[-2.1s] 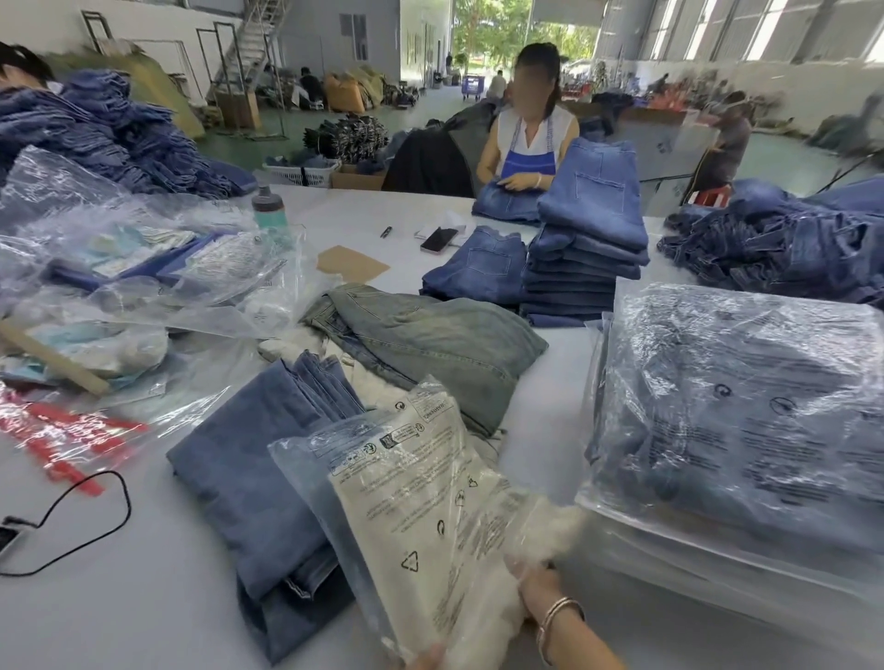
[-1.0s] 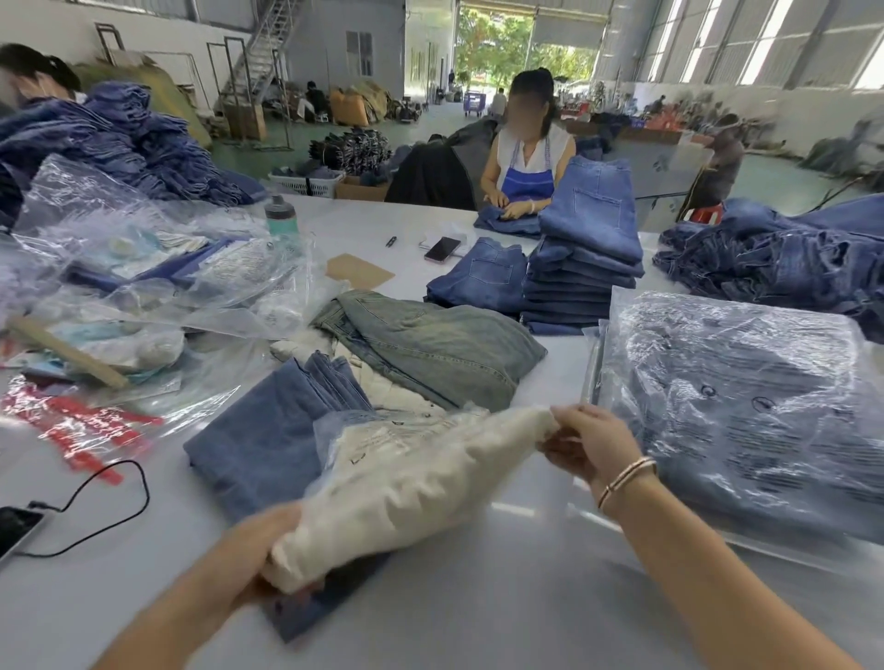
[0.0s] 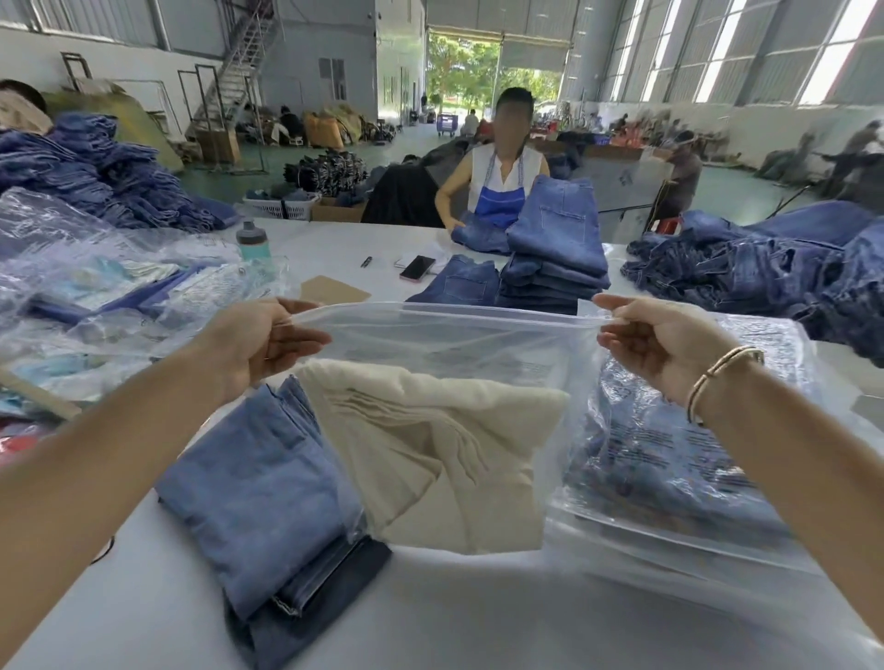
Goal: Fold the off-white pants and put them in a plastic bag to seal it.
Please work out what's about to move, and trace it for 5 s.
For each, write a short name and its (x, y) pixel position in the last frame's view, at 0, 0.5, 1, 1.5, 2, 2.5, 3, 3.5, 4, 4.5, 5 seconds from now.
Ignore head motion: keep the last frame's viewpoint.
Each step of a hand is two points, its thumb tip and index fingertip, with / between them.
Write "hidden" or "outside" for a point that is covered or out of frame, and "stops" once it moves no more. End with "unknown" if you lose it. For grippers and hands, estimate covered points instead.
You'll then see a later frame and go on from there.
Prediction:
off-white pants in clear plastic bag: (439, 442) (429, 466) (449, 497) (469, 507) (461, 520) (462, 535) (599, 223) (751, 395) (724, 395) (707, 391) (696, 393)
left hand: (285, 326)/(315, 307) (315, 353)/(319, 364) (527, 359)/(510, 353) (378, 378)/(361, 387) (406, 455)/(430, 359) (425, 470)/(412, 450) (580, 131)/(562, 93) (691, 497)/(683, 407) (687, 434)/(673, 389) (619, 458)/(621, 417) (401, 520)/(404, 478)
right hand: (609, 315)/(593, 301) (561, 362)/(559, 375) (520, 356)/(522, 369) (581, 387)/(590, 402) (562, 394)/(565, 395) (500, 498)/(517, 403) (714, 104)/(707, 108) (811, 473)/(778, 434) (718, 391)/(727, 360) (711, 388)/(717, 367) (466, 465)/(459, 439)

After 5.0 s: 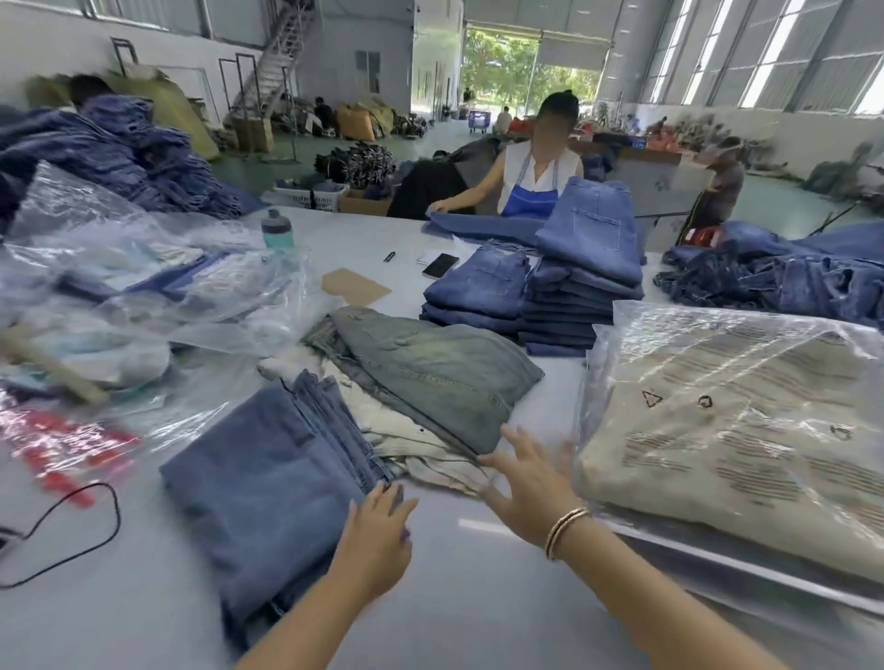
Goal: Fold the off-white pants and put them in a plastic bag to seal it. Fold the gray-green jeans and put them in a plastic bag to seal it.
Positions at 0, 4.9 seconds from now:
gray-green jeans: (431, 370) (458, 501)
left hand: (408, 533)/(414, 488) (393, 462)/(376, 468)

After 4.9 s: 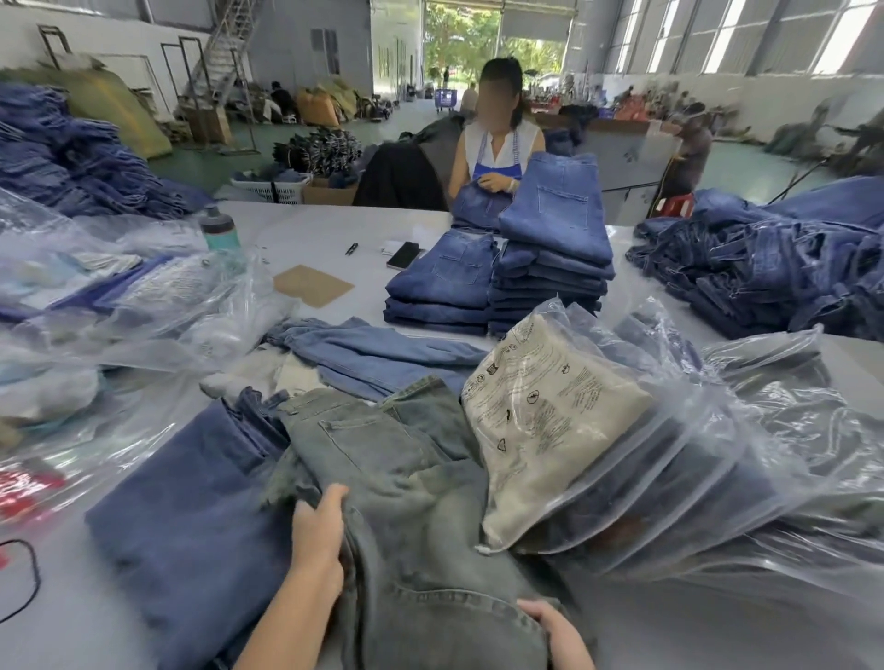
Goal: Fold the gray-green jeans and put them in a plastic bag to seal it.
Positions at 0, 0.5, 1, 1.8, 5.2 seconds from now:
gray-green jeans: (421, 525) (389, 561) (421, 579) (430, 597) (560, 556)
left hand: (346, 489)/(329, 495) (247, 553)/(221, 573) (315, 522)/(300, 507) (348, 538)/(360, 539) (185, 561)/(116, 568)

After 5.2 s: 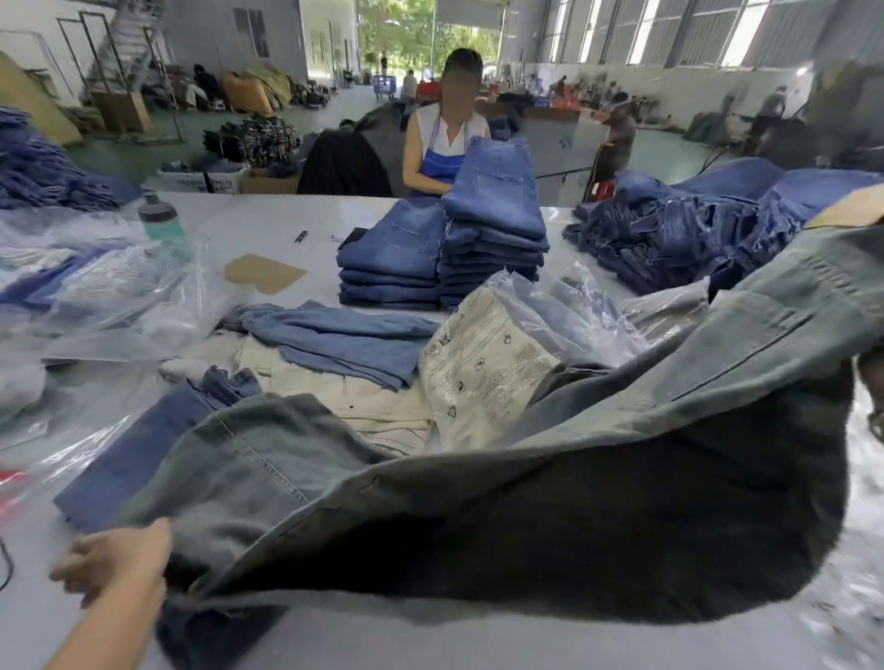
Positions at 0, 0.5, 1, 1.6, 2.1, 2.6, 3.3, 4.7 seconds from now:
gray-green jeans: (511, 483) (424, 545) (378, 554) (380, 559) (380, 553) (371, 539) (360, 533) (328, 498)

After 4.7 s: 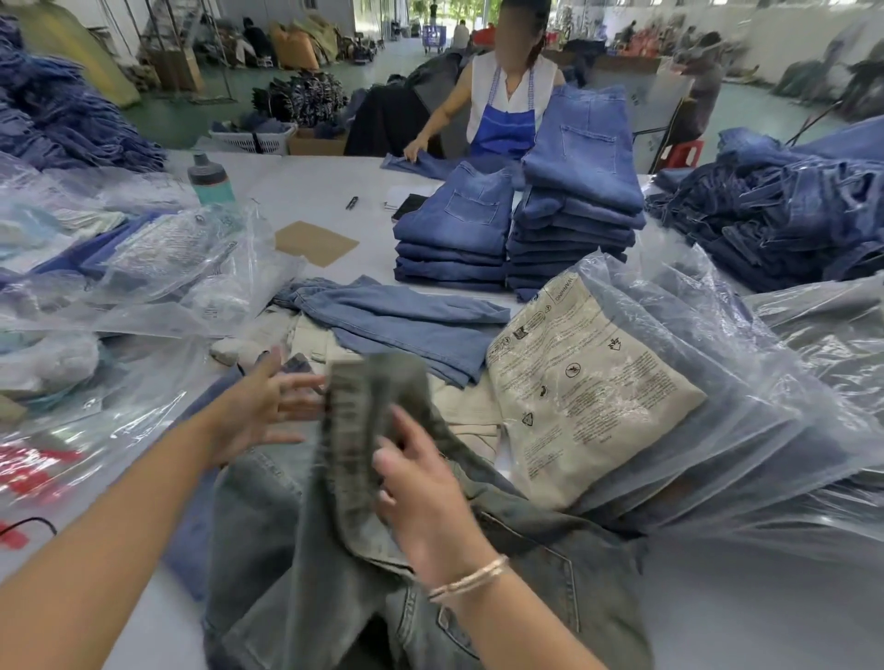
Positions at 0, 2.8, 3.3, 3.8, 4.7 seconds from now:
gray-green jeans: (407, 553) hidden hidden (467, 619) (415, 612)

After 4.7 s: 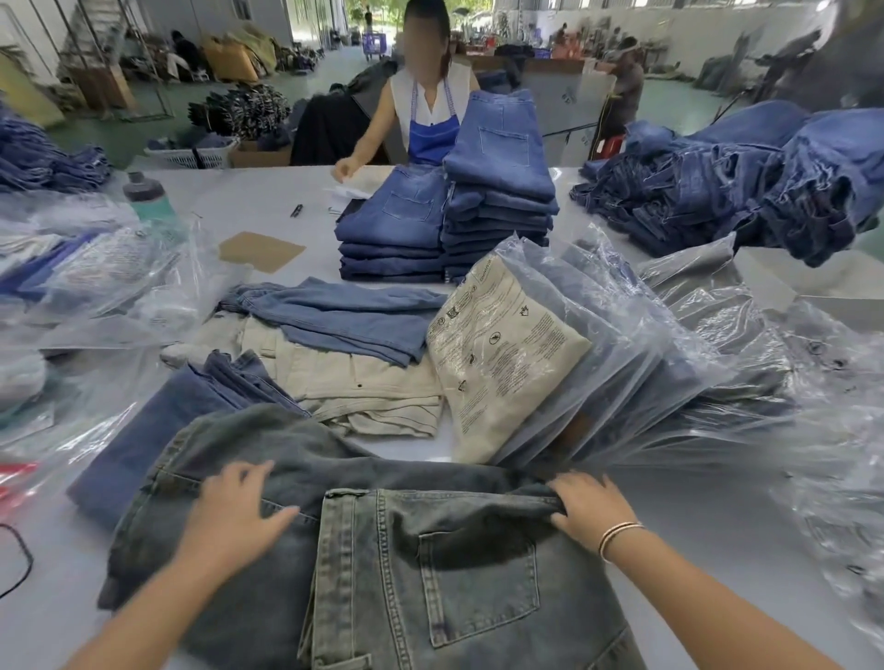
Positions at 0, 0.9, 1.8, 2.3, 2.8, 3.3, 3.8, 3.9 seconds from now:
gray-green jeans: (366, 553) (388, 528) (363, 547) (371, 550) stops
left hand: (294, 513)/(264, 463) (347, 574)/(349, 532) (350, 578)/(322, 559) (353, 596)/(311, 603) (511, 562)/(537, 612) unknown
right hand: (548, 508)/(547, 480) (576, 435)/(579, 461) (600, 474)/(597, 466) (593, 603)/(580, 570) (603, 506)/(593, 496) (608, 399)/(621, 411) (593, 472)/(589, 479) (589, 452)/(583, 457)

